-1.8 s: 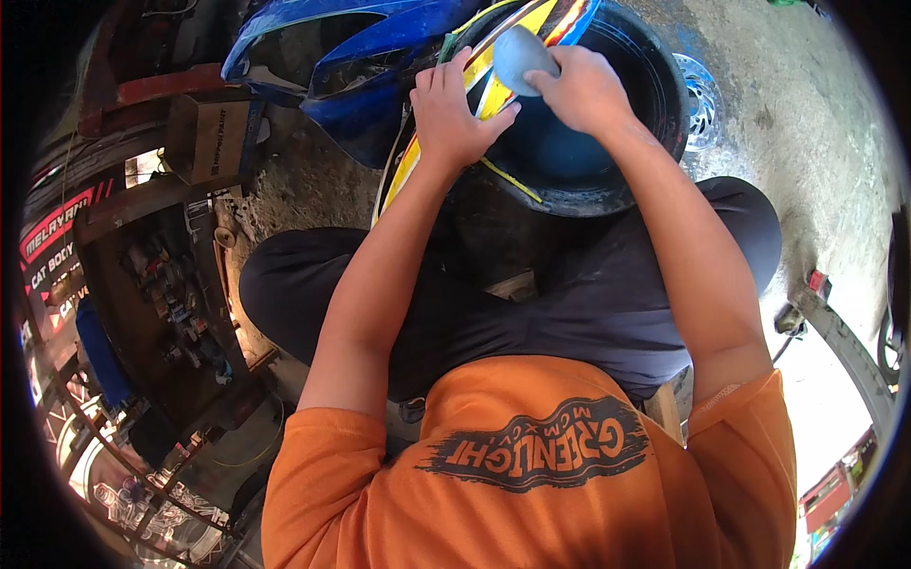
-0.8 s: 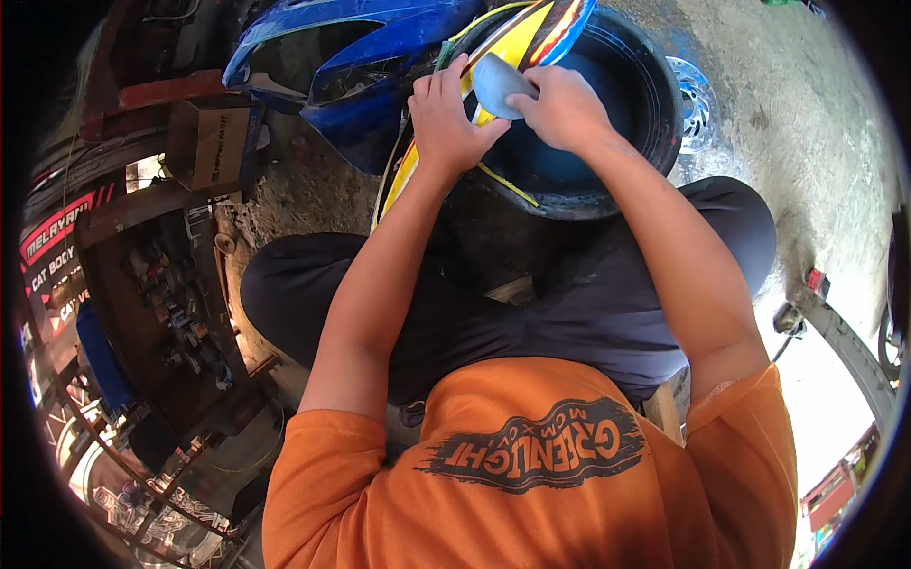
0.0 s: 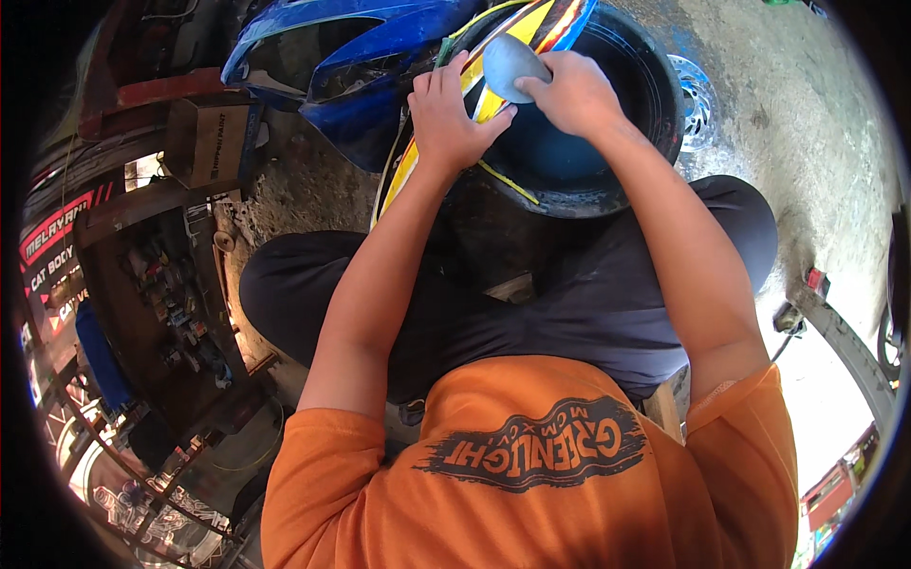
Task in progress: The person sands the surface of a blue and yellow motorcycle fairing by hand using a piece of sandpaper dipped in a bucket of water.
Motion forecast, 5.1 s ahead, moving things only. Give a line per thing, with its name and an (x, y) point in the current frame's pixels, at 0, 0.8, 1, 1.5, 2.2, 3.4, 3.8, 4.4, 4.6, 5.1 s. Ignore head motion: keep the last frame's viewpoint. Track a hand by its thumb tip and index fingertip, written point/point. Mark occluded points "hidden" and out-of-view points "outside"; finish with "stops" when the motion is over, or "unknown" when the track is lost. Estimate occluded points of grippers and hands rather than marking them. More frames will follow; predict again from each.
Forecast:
light blue sandpaper: (512, 67) (510, 69) (508, 71) (503, 73) (496, 80) (485, 85) stops
left hand: (509, 112)/(465, 56) (507, 111)/(464, 56) (505, 113)/(464, 57) (503, 114)/(465, 56) (503, 115)/(464, 56) (523, 123)/(461, 54) unknown
right hand: (522, 75)/(539, 70) (517, 80)/(534, 73) (517, 87)/(531, 75) (513, 94)/(528, 78) (508, 107)/(523, 89) (502, 129)/(514, 109) unknown

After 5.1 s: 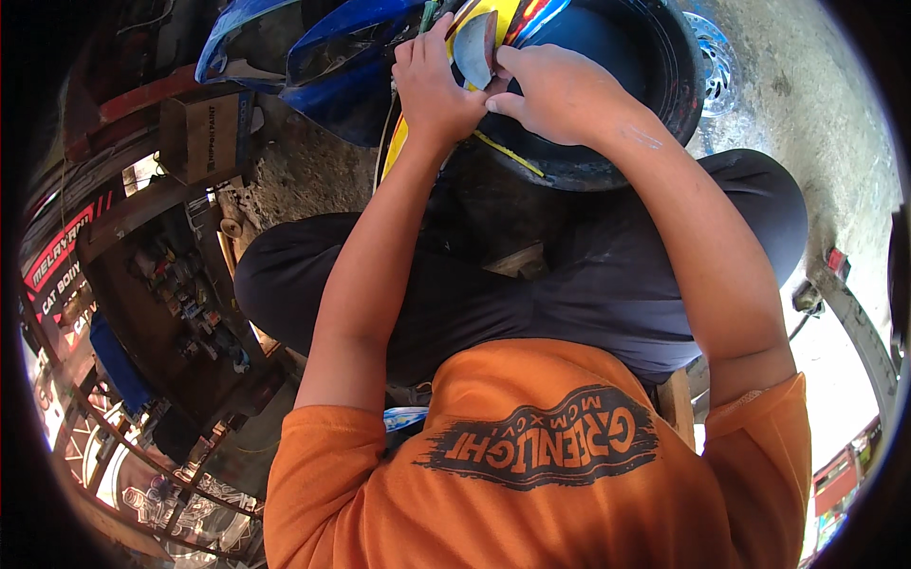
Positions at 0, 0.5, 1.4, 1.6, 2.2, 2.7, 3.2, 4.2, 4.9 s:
light blue sandpaper: (475, 50) (475, 50) (476, 53) (475, 52) (475, 51) (505, 14) (501, 22) (513, 12) (502, 31)
right hand: (499, 99)/(509, 73) (499, 100)/(511, 75) (499, 112)/(503, 79) (501, 99)/(501, 73) (497, 48)/(519, 60) (517, 25)/(537, 28) (524, 24)/(545, 28) stops

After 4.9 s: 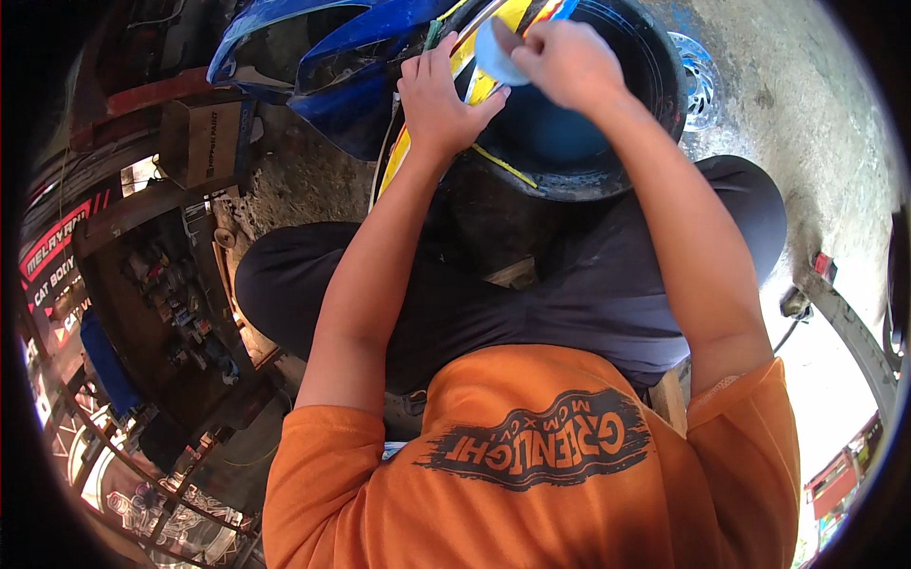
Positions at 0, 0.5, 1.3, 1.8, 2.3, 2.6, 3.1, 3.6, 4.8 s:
light blue sandpaper: (500, 51) (517, 30) (518, 24) (501, 51) (543, 11) (531, 20) (501, 50) (499, 50) (492, 60)
right hand: (526, 44)/(540, 45) (533, 39)/(544, 41) (533, 34)/(549, 40) (527, 43)/(545, 49) (548, 23)/(564, 30) (535, 36)/(553, 43) (514, 53)/(540, 57) (507, 67)/(528, 38) (515, 61)/(521, 44)

